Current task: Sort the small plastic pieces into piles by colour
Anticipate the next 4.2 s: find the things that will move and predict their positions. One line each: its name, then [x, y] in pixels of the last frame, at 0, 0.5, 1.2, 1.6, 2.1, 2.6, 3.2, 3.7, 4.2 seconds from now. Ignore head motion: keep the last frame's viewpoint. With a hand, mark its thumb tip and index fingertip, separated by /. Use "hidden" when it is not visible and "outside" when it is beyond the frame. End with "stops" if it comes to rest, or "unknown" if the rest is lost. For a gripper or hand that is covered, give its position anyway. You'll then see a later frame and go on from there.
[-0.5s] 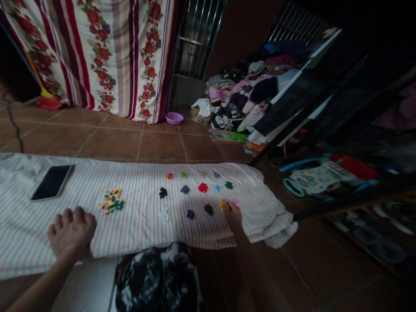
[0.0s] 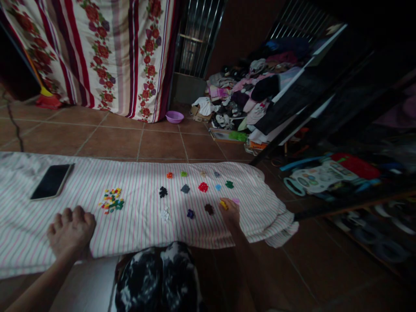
small yellow plastic piece: hidden hidden hidden hidden hidden hidden [121, 195] [124, 192] [141, 194]
right hand: [220, 204]/[219, 202] [221, 203]/[220, 201] [221, 202]/[222, 198] [217, 203]/[221, 197] [230, 202]/[228, 197] [174, 190]/[171, 187] [123, 199]/[118, 199] [126, 197]/[122, 195] [141, 197]/[140, 195]

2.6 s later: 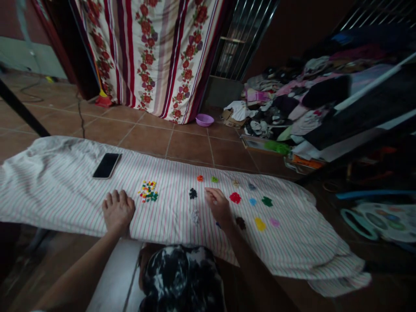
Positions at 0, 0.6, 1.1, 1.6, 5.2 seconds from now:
small yellow plastic piece: hidden [155, 189] [158, 186] [174, 192] hidden
right hand: [207, 195]/[204, 191] [157, 193]/[152, 191] [159, 191]/[156, 189] [174, 195]/[173, 193] [272, 220]/[269, 215]

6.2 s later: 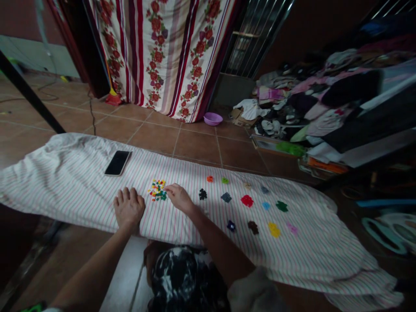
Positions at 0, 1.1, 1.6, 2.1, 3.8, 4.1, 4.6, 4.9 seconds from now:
small yellow plastic piece: hidden [162, 182] [189, 197] [204, 203] hidden hidden hidden hidden
right hand: [168, 192]/[162, 191] [167, 184]/[162, 183] [190, 200]/[186, 197] [208, 209]/[203, 204] [282, 232]/[275, 223] [285, 233]/[280, 224] [233, 201]/[228, 196] [182, 194]/[177, 193]

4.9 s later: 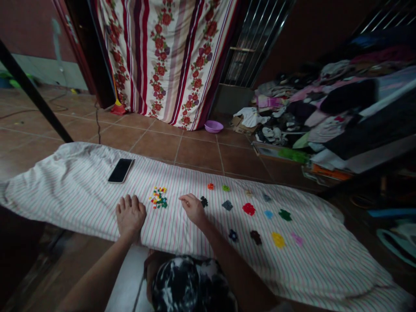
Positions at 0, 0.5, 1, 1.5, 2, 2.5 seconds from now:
small yellow plastic piece: hidden [163, 188] [163, 189] [169, 192] [202, 206] hidden
right hand: [183, 201]/[178, 201] [166, 191]/[162, 190] [164, 191]/[162, 191] [168, 190]/[170, 191] [204, 203]/[203, 205] unknown

